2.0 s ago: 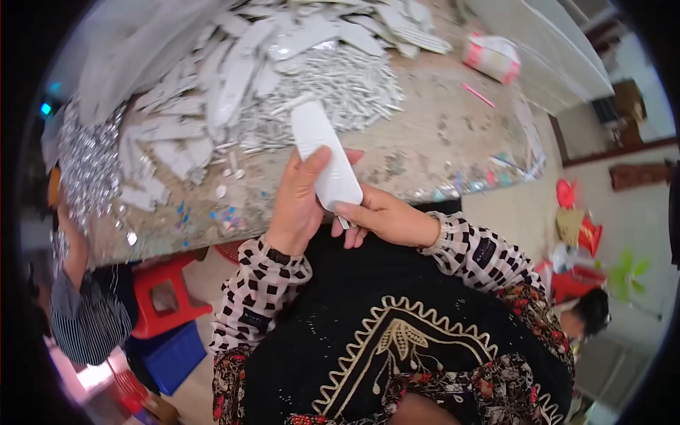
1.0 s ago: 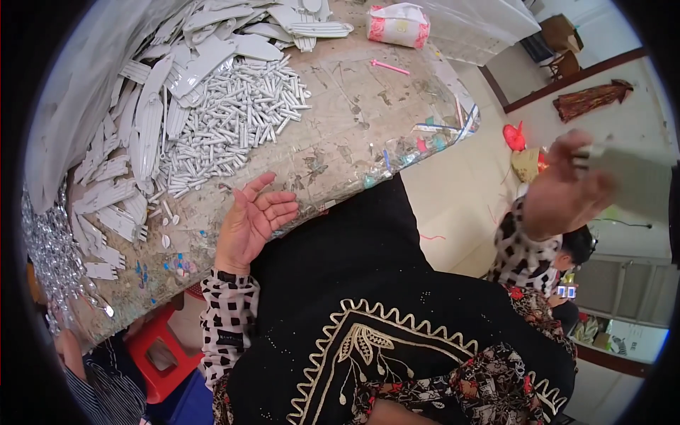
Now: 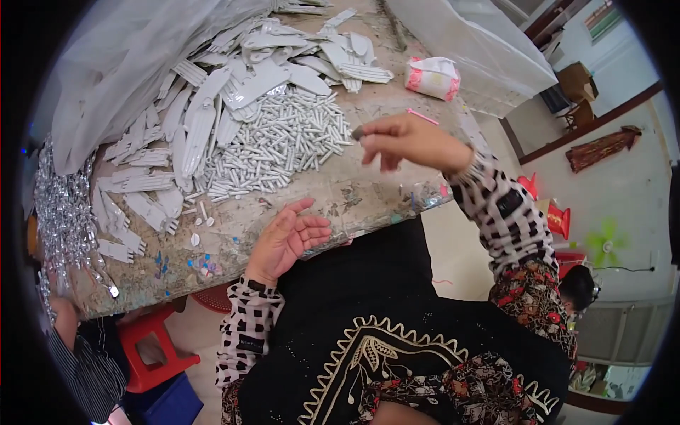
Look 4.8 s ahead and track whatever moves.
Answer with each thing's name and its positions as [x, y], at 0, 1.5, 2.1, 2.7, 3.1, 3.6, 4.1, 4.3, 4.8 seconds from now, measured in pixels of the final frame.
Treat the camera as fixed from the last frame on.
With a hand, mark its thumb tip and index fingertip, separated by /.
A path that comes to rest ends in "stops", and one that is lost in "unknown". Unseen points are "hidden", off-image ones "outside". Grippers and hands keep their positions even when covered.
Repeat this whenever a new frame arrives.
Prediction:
white ribbed plastic cover: [365, 73] [283, 237] [291, 223] [281, 208] [278, 223] [282, 233] [272, 239] [277, 248] [303, 261]
white pronged plastic base: [138, 184] [138, 184] [127, 192] [281, 253] [267, 251] [277, 254] [268, 249] [271, 249] [300, 255]
left hand: [289, 209]/[312, 201] [152, 232]/[152, 226] [123, 213]/[120, 198] [241, 219]/[255, 198] [226, 219]/[244, 195] [253, 230]/[249, 198] [257, 229]/[256, 208] [265, 234]/[260, 207] [307, 278]/[298, 255]
right hand: [368, 136]/[356, 128] [292, 263]/[283, 229] [297, 244]/[292, 211] [292, 243]/[284, 201] [295, 261]/[280, 216] [302, 271]/[284, 224] [289, 280]/[278, 234] [298, 268]/[288, 223] [306, 251]/[304, 242]

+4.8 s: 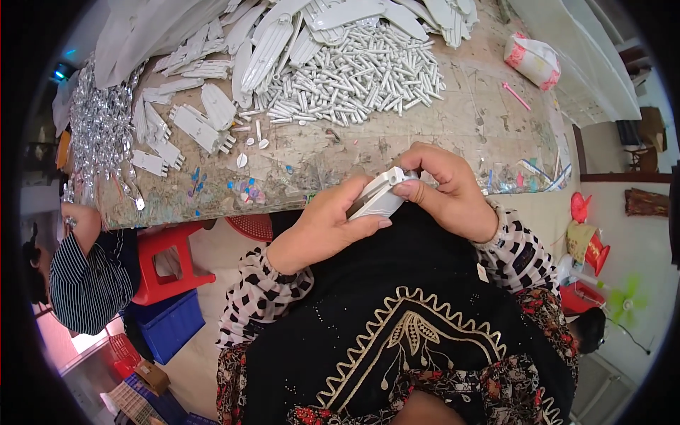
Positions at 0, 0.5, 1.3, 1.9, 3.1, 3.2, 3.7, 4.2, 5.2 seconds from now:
white ribbed plastic cover: [380, 201] [304, 181] [317, 172] hidden [317, 177] [304, 168] [430, 139] [551, 146] [541, 134]
white pronged plastic base: [369, 192] [295, 175] [312, 168] hidden [310, 173] [295, 167] [427, 144] [550, 150] [540, 141]
small white plastic pin: hidden hidden [331, 145] hidden hidden [309, 145] [408, 86] [458, 80] [537, 81]
left hand: [384, 223]/[378, 192] [304, 195]/[295, 187] [303, 191]/[296, 185] [306, 193]/[300, 185] [302, 193]/[293, 186] [304, 184]/[297, 177] [423, 120]/[422, 113] [419, 139]/[428, 144] [409, 148]/[421, 144]
right hand: [399, 190]/[398, 179] [357, 137]/[344, 127] [345, 152]/[338, 146] [323, 180]/[318, 170] [286, 140]/[295, 142] [325, 110]/[322, 113] [444, 184]/[437, 175] [565, 176]/[567, 174] [550, 171]/[539, 171]

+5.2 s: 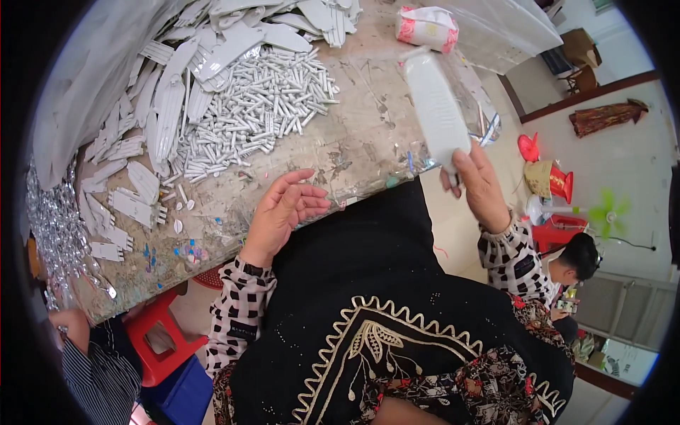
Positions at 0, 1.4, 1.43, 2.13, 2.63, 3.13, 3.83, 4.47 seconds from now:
white ribbed plastic cover: hidden [320, 19] [325, 19] [300, 151] [221, 195] [256, 221] [270, 214] [241, 217]
white pronged plastic base: [134, 208] [134, 208] [134, 208] [134, 208] [134, 208] [134, 208] [140, 213] [216, 213]
left hand: [293, 182]/[310, 170] [285, 215]/[294, 194] [287, 215]/[297, 194] [273, 197]/[261, 167] [230, 232]/[234, 220] [147, 243]/[143, 231] [121, 242]/[113, 223] [152, 194]/[168, 168]
right hand: [458, 146]/[448, 149] [323, 28]/[325, 30] [329, 29]/[331, 31] [348, 134]/[335, 123] [235, 227]/[235, 176] [267, 225]/[263, 213] [293, 225]/[280, 190] [270, 243]/[248, 188]

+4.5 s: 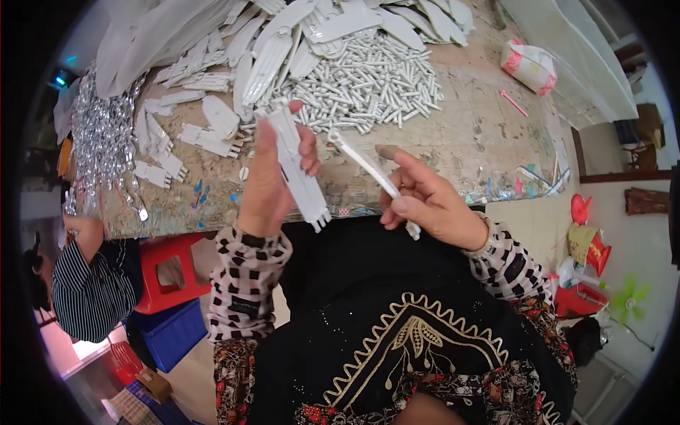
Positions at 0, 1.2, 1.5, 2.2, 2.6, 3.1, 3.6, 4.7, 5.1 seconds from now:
white ribbed plastic cover: [371, 174] [364, 172] [364, 174] [386, 205] [347, 190] [328, 180] [334, 179] [349, 182] [363, 176]
white pronged plastic base: [296, 168] [340, 175] [340, 174] [371, 200] [333, 182] [320, 175] [326, 174] [333, 181] [332, 175]
left hand: [283, 119]/[301, 104] [346, 157]/[349, 124] [365, 165]/[353, 118] [386, 224]/[380, 200] [348, 204]/[336, 197] [319, 197]/[306, 195] [320, 196]/[308, 192] [339, 197]/[328, 190] [355, 189]/[345, 181]
right hand: [395, 206]/[383, 151] [366, 225]/[371, 160] [384, 210]/[391, 151] [407, 197]/[402, 183] [385, 137]/[383, 129] [357, 132]/[349, 124] [344, 153]/[340, 142] [328, 138]/[337, 146] [346, 137]/[348, 140]

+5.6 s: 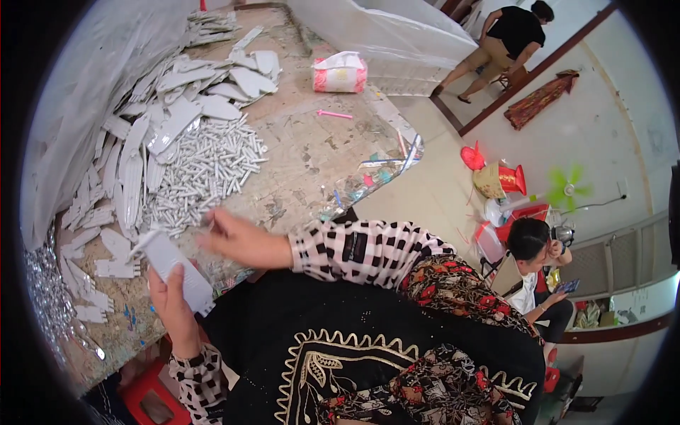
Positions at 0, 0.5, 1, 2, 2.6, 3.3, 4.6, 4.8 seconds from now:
white ribbed plastic cover: [177, 271] [229, 229] [247, 230] [347, 128] [296, 147] [397, 62] [417, 78] [414, 86]
white pronged plastic base: [174, 276] [228, 235] [246, 235] [357, 129] [299, 156] [390, 68] [410, 81] [407, 88]
small white plastic pin: [144, 241] [184, 203] [205, 208] [324, 71] [268, 103] [376, 37] [403, 46] [401, 55]
left hand: [180, 266]/[177, 256] [212, 221]/[220, 206] [227, 228]/[237, 213] [215, 264]/[236, 252] [208, 259]/[232, 244] unknown
right hand: [201, 237]/[209, 232] [261, 259]/[258, 254] [276, 255]/[271, 245] [354, 188]/[365, 161] [322, 177]/[307, 181] [408, 77]/[399, 84] [433, 91]/[413, 97] [430, 99]/[410, 104]

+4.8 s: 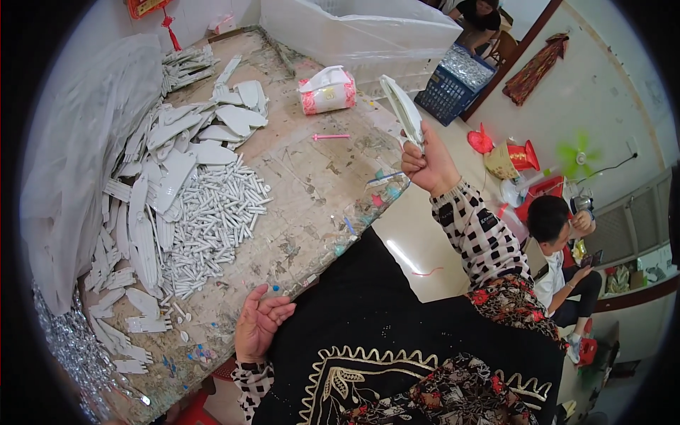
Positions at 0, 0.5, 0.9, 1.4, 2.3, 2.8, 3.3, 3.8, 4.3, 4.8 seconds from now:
white ribbed plastic cover: [404, 110] [405, 113] [425, 117] [325, 157] [350, 105] [286, 152] [297, 149] [301, 144] hidden hidden
white pronged plastic base: [397, 115] [399, 117] [419, 120] [326, 164] [343, 111] [286, 159] [297, 156] [304, 151] hidden hidden
small white plastic pin: [384, 79] [387, 82] [415, 88] [288, 141] [327, 73] [252, 123] [270, 116] hidden hidden hidden
right hand: [423, 121]/[404, 132] [423, 123]/[406, 134] [436, 129]/[421, 137] [359, 160]/[353, 173] [369, 122]/[353, 130] [320, 163]/[309, 178] [329, 166]/[313, 175] [331, 141]/[329, 156] [246, 149]/[249, 147] [220, 147]/[228, 138]

